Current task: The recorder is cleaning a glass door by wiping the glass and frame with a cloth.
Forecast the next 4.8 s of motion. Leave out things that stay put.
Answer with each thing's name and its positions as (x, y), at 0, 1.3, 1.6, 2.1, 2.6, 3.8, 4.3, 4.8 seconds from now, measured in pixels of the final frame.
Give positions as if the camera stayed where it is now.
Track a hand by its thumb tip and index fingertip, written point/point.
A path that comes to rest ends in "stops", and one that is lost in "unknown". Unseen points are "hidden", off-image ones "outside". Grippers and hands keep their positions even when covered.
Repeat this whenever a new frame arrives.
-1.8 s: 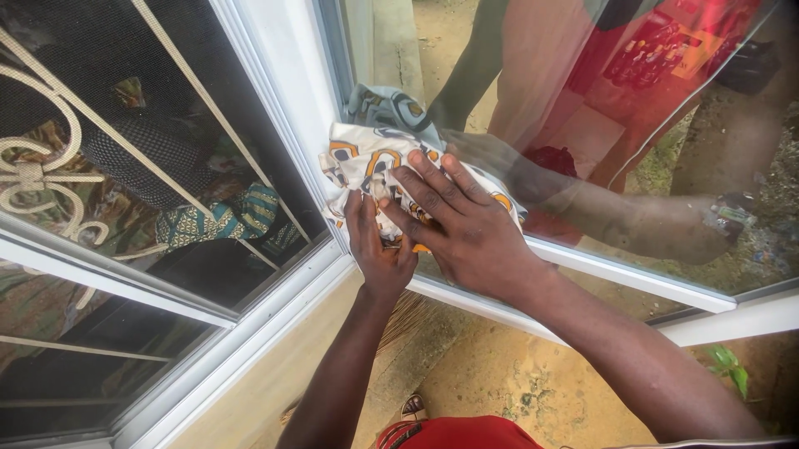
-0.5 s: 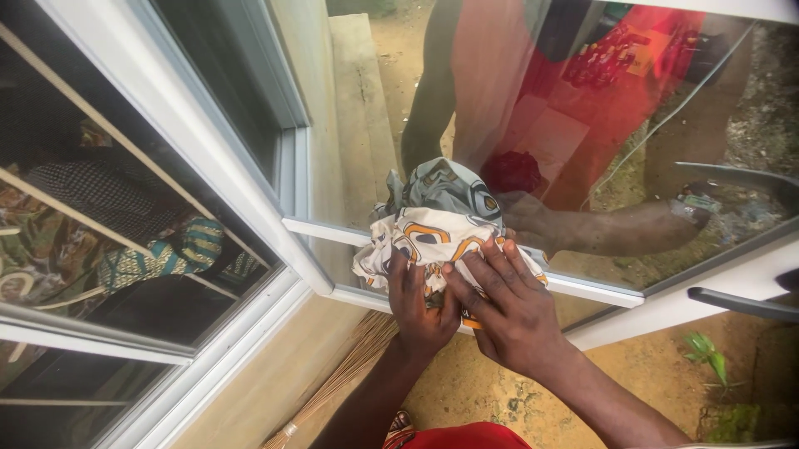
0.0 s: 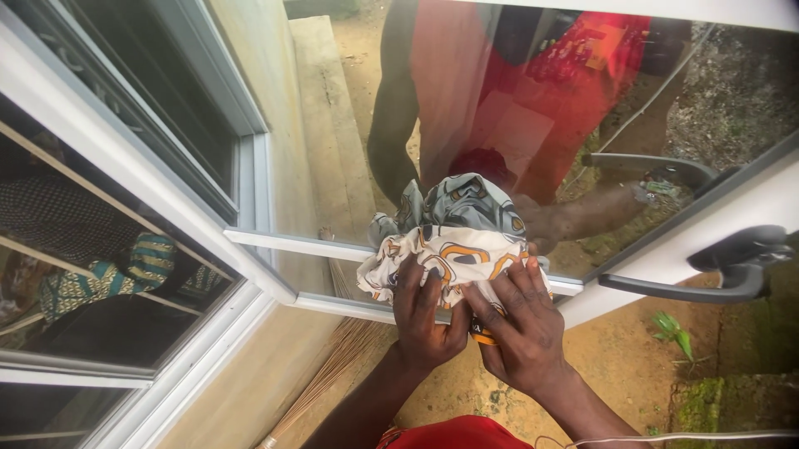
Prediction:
white cloth with orange and black pattern: (452, 266) (532, 256) (535, 221) (541, 154) (580, 96) (465, 83) (415, 69) (348, 74)
left hand: (460, 295)/(438, 271) (560, 291)/(525, 250) (559, 271)/(531, 213) (538, 208)/(545, 140) (581, 155)/(603, 60) (476, 143)/(428, 66) (411, 121)/(312, 53) (330, 125)/(228, 84)
right hand: (485, 321)/(468, 284) (591, 354)/(591, 332) (629, 356)/(632, 328) (592, 330)/(595, 292) (573, 321)/(603, 260) (389, 229)/(450, 75) (297, 203)/(325, 52) (236, 198)/(233, 65)

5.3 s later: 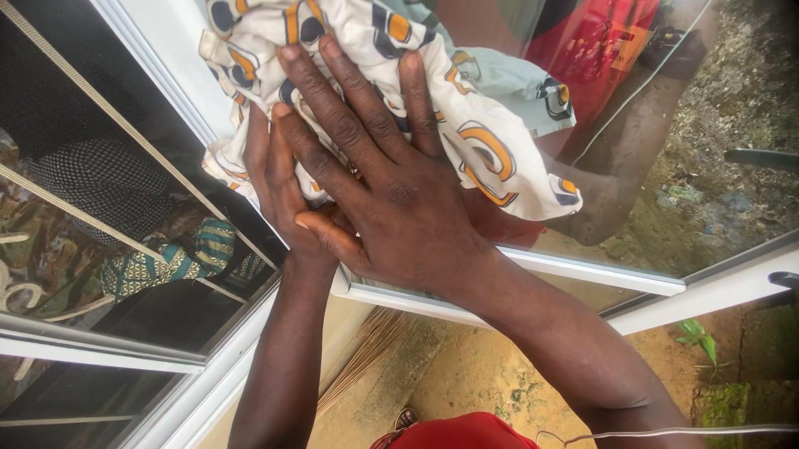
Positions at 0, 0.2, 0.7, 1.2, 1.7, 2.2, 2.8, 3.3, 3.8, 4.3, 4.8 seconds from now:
white cloth with orange and black pattern: (375, 106) (376, 122) (376, 191) (372, 221) (401, 245) (436, 268) (485, 287) (515, 296) (532, 300) (555, 305) (591, 307)
left hand: (360, 164)/(280, 118) (363, 176)/(284, 140) (372, 204)/(330, 174) (333, 242)/(332, 210) (376, 266)/(349, 241) (419, 289)/(374, 264) (490, 325)/(435, 282) (522, 334)/(477, 294) (543, 340)/(503, 296) (566, 342)/(536, 294) (606, 346)/(584, 300)
right hand: (288, 216)/(282, 110) (292, 231)/(284, 133) (309, 278)/(304, 203) (324, 303)/(320, 243) (359, 317)/(351, 260) (398, 336)/(392, 279) (453, 358)/(453, 302) (485, 367)/(488, 316) (504, 367)/(513, 319) (525, 371)/(550, 316) (552, 390)/(600, 335)

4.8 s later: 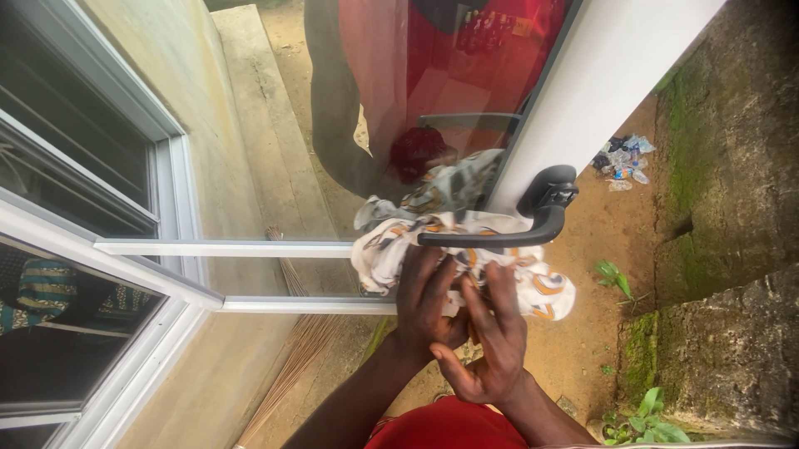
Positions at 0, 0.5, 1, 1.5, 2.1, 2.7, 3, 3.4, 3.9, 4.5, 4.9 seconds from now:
white cloth with orange and black pattern: (462, 259) (501, 251) (511, 252) (480, 244) (416, 218) (435, 161) (441, 165) (452, 172) (439, 122) (433, 91) (426, 70)
left hand: (482, 293)/(453, 254) (496, 293)/(467, 240) (504, 293)/(475, 233) (481, 278)/(459, 240) (421, 249)/(397, 208) (451, 207)/(453, 157) (450, 196)/(454, 160) (462, 234)/(436, 174) (456, 181)/(446, 122) (436, 117)/(431, 64) (450, 106)/(433, 38)
right hand: (436, 346)/(468, 285) (457, 374)/(498, 292) (445, 365)/(493, 279) (395, 362)/(424, 280) (362, 338)/(372, 259) (403, 317)/(420, 262) (422, 290)/(450, 235) (455, 254)/(476, 206) (425, 252)/(467, 186) (518, 340)/(525, 301) (427, 261)/(479, 164)

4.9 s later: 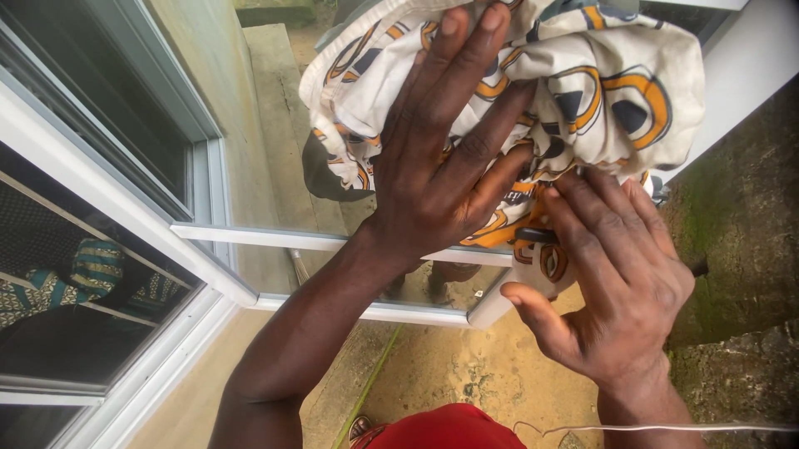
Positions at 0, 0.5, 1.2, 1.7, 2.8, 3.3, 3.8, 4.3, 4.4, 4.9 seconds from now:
white cloth with orange and black pattern: (512, 112) (542, 86) (480, 69) (413, 59) (254, 69) (221, 95) (236, 195) (224, 221) (228, 225) (285, 261)
left hand: (522, 144)/(527, 87) (509, 204)/(538, 99) (435, 146)/(442, 50) (378, 140)/(362, 36) (277, 133)/(173, 35) (257, 171)/(163, 113) (277, 242)/(205, 203) (258, 251)/(200, 231) (257, 252)/(206, 235) (305, 285)/(267, 261)
right hand: (497, 279)/(545, 197) (516, 235)/(559, 154) (463, 207)/(494, 114) (411, 200)/(419, 115) (334, 194)/(288, 101) (267, 243)/(256, 169) (271, 305)/(257, 238) (259, 316)/(249, 260) (262, 318)/(252, 262) (307, 341)/(304, 302)

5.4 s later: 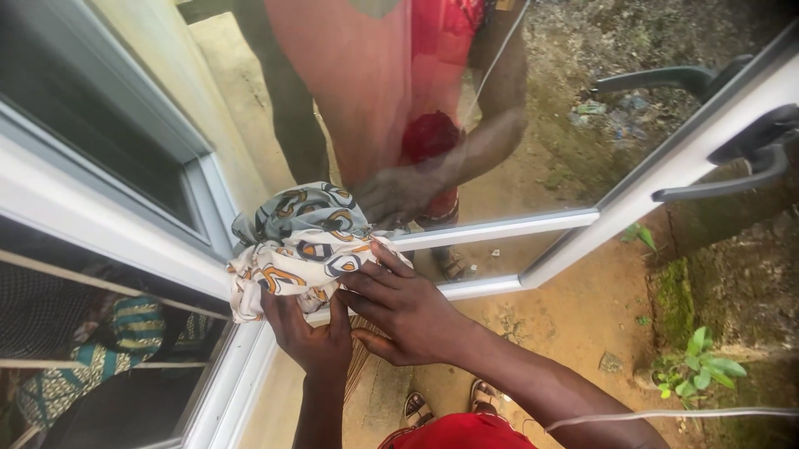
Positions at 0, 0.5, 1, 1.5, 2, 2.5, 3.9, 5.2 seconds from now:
white cloth with orange and black pattern: (312, 272) (352, 274) (398, 275) (441, 268) (466, 263) (469, 258) (499, 127) (455, 97)
left hand: (335, 291)/(297, 272) (372, 298)/(340, 272) (417, 309)/(391, 281) (461, 306)/(433, 278) (493, 300)/(469, 267) (504, 308)/(461, 267) (530, 172)/(556, 150) (452, 116)/(483, 26)
right hand: (358, 337)/(345, 297) (400, 332)/(386, 299) (446, 336)/(432, 307) (484, 326)/(478, 299) (517, 339)/(512, 300) (518, 336)/(513, 295) (577, 290)/(579, 259) (517, 178)/(596, 20)

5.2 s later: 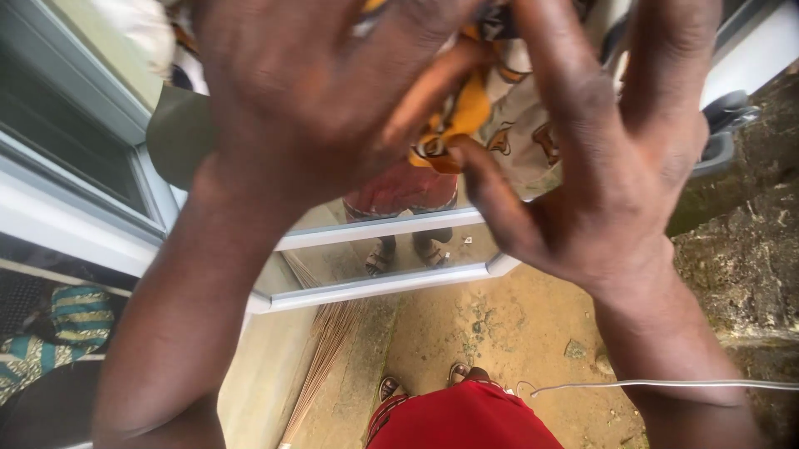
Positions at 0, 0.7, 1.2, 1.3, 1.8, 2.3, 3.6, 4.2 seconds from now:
white cloth with orange and black pattern: (424, 62) (177, 82) (27, 77) (9, 77) outside (72, 137) (242, 230) (302, 232)
left hand: (423, 83)/outside (199, 101)/(136, 9) (67, 110)/outside (51, 116)/outside (56, 121)/outside (119, 183)/(32, 157) (264, 254)/(227, 236) (320, 257)/(289, 243)
right hand: (482, 145)/outside (267, 170)/(192, 25) (175, 166)/(16, 40) (161, 162)/outside (125, 184)/outside (154, 243)/(88, 188) (287, 293)/(257, 258) (341, 291)/(314, 258)

